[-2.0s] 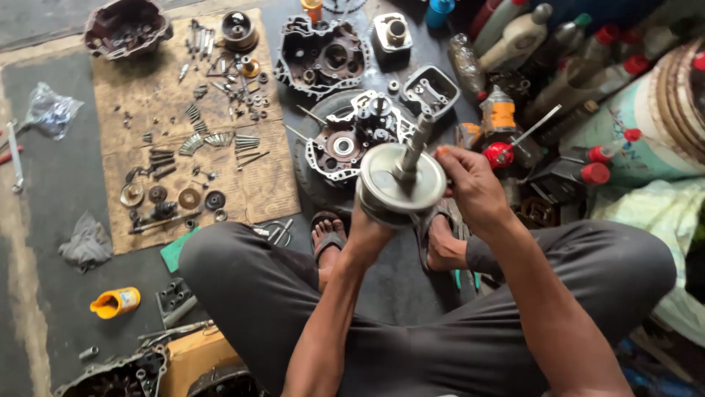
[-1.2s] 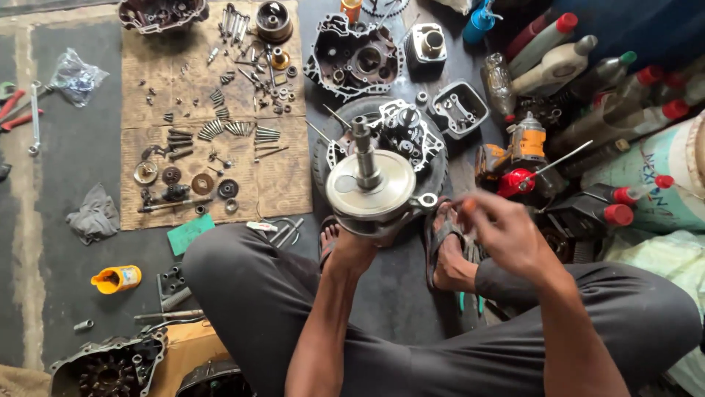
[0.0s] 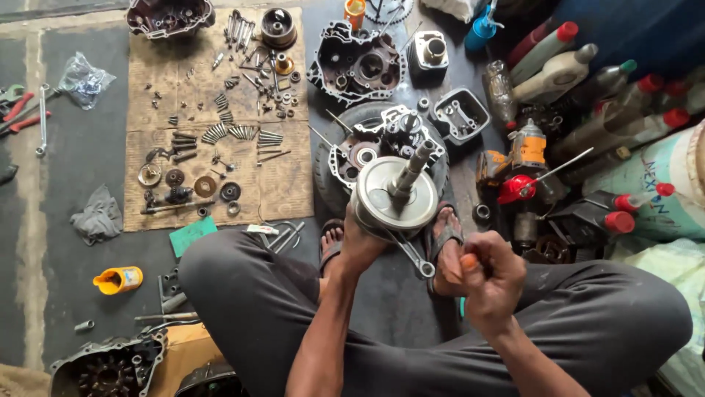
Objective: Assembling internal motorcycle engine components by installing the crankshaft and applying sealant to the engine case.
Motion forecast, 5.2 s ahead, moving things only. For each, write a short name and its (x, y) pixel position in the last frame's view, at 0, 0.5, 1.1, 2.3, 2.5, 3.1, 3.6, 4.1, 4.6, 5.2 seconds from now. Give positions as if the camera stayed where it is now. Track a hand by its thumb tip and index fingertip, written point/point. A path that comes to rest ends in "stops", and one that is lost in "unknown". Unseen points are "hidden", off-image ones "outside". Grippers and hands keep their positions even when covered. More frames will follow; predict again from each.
steel crankshaft with connecting rod: (395, 196) (409, 206) (380, 189) (412, 210) (428, 227) (437, 223) (419, 241) (410, 262) (404, 272) (368, 237)
left hand: (406, 223)/(391, 188) (419, 228)/(399, 189) (383, 219)/(367, 198) (420, 234)/(405, 195) (440, 271)/(443, 261) (418, 230)/(436, 240) (384, 220)/(422, 216) (372, 225)/(421, 220) (375, 227)/(419, 222) (340, 218)/(373, 220)
right hand: (467, 248)/(467, 251) (456, 222)/(458, 209) (435, 272)/(435, 269) (418, 224)/(397, 144) (433, 167)/(420, 134) (456, 165)/(447, 177) (429, 198)/(427, 211) (413, 233)/(414, 240) (402, 253)/(406, 257) (592, 185)/(576, 200)

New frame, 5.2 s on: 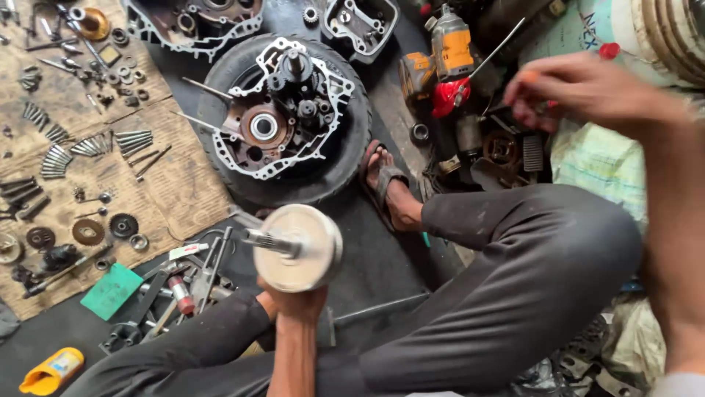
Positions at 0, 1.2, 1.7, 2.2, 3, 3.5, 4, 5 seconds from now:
steel crankshaft with connecting rod: (297, 247) (298, 225) (305, 230) (302, 239) (297, 242) (295, 244) (296, 241) (301, 245)
red oil can with long spout: (449, 96) hidden (421, 232) (408, 224) (406, 230) (405, 231) (404, 235) (493, 151)
left hand: (254, 246)/(296, 222) (233, 248)/(266, 207) (245, 241)/(290, 215) (245, 244)/(288, 216) (240, 250)/(285, 218) (241, 251)/(285, 220) (242, 249)/(281, 216) (245, 245)/(303, 244)

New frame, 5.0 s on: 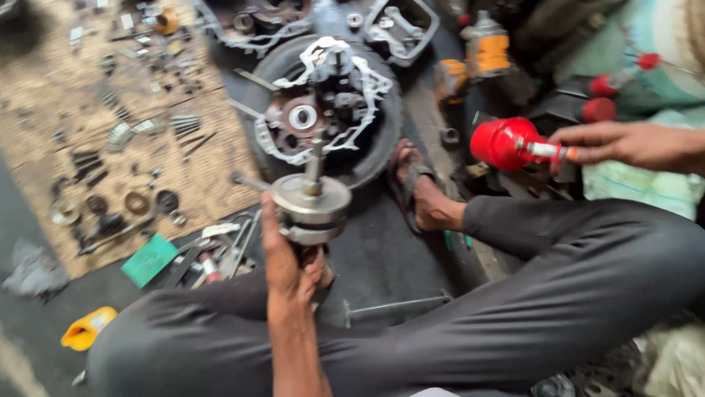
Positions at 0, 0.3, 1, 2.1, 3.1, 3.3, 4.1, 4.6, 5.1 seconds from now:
steel crankshaft with connecting rod: (311, 206) (299, 195) (327, 180) (320, 229) (335, 237) (331, 236) (353, 248) (344, 245) (341, 240)
red oil can with long spout: (504, 143) (531, 121) (480, 95) stops
left hand: (262, 199)/(313, 206) (259, 188)/(308, 193) (286, 172)/(320, 188) (294, 217)/(311, 224) (327, 221)/(318, 225) (323, 221)/(318, 228) (351, 237)/(326, 230) (345, 234)/(316, 219) (334, 226)/(320, 216)
right hand: (563, 155)/(543, 156) (569, 130)/(553, 130) (489, 98)/(484, 92) (409, 290)/(343, 222) (412, 252)/(350, 196) (420, 260)/(355, 224) (437, 285)/(376, 226) (426, 274)/(370, 215) (429, 273)/(380, 215)

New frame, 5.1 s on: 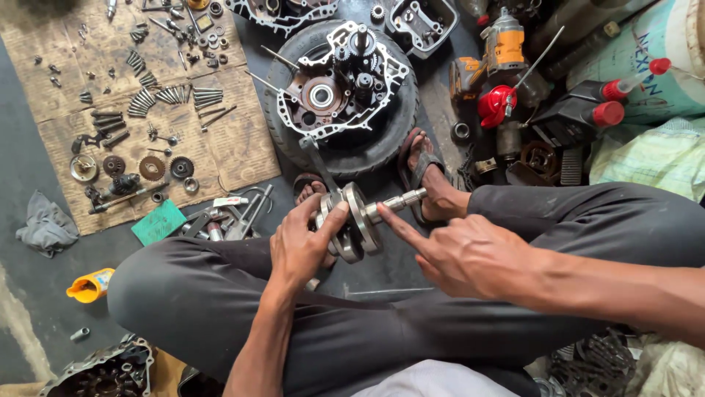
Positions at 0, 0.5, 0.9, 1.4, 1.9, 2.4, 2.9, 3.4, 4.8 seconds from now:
steel crankshaft with connecting rod: (350, 222) (349, 221) (338, 219) (345, 208) (347, 217) (363, 279) (335, 230) (267, 105) (292, 128)
left hand: (346, 206)/(332, 199) (337, 204)/(334, 204) (314, 201)/(334, 199) (299, 189)/(338, 210) (293, 190)/(343, 184) (317, 227)/(343, 227) (273, 202)/(321, 196) (289, 101)/(253, 127) (320, 123)/(292, 134)
right hand: (429, 257)/(388, 200) (413, 268)/(379, 200) (422, 263)/(370, 211) (431, 248)/(382, 192) (418, 247)/(374, 176) (452, 314)/(397, 285) (492, 161)/(481, 128) (402, 66)/(387, 50) (419, 125)/(399, 120)

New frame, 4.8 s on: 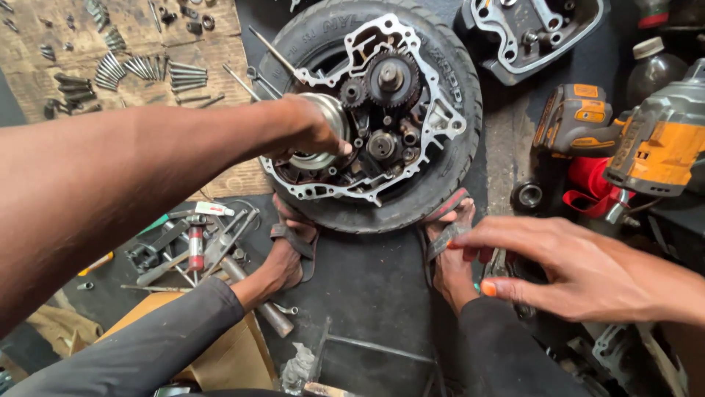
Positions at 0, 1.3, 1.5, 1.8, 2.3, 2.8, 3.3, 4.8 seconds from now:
steel crankshaft with connecting rod: (314, 132) (332, 124) (331, 125) (334, 123) (324, 118) (319, 128) (352, 136) (332, 141)
left hand: (354, 143)/(316, 132) (303, 70)/(302, 73) (304, 65)/(302, 69) (302, 72)/(301, 74) (294, 63)/(290, 39) (105, 182)/(98, 150) outside (34, 357)/(30, 358)
right hand: (488, 290)/(461, 239) (334, 82)/(332, 140) (322, 83)/(331, 141) (304, 88)/(331, 136) (310, 96)/(346, 136) (331, 90)/(340, 133) (366, 76)/(377, 104) (327, 89)/(353, 126)

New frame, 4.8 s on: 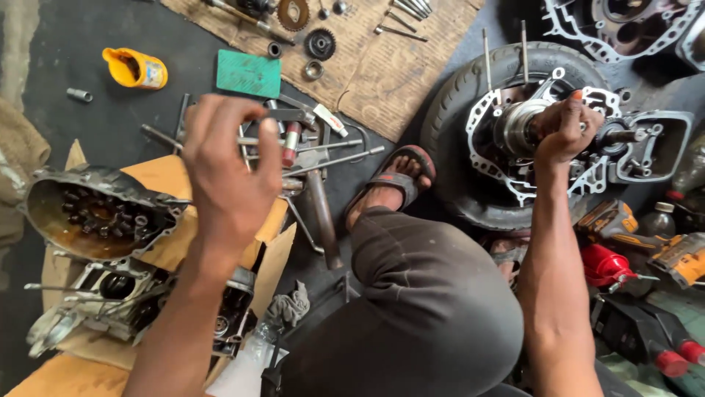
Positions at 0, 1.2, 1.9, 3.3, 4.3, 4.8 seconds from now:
steel crankshaft with connecting rod: (527, 128) (556, 115) (582, 121) (573, 155) (534, 128) (534, 128)
left hand: (273, 123)/(268, 121) (540, 68)/(530, 79) (540, 73)/(536, 68) (317, 264)/(323, 253) (286, 330)/(280, 302) (318, 255)/(309, 247)
right hand: (582, 95)/(550, 129) (602, 105)/(556, 142) (616, 120)/(622, 127) (586, 148)/(591, 122) (603, 136)/(615, 144) unknown

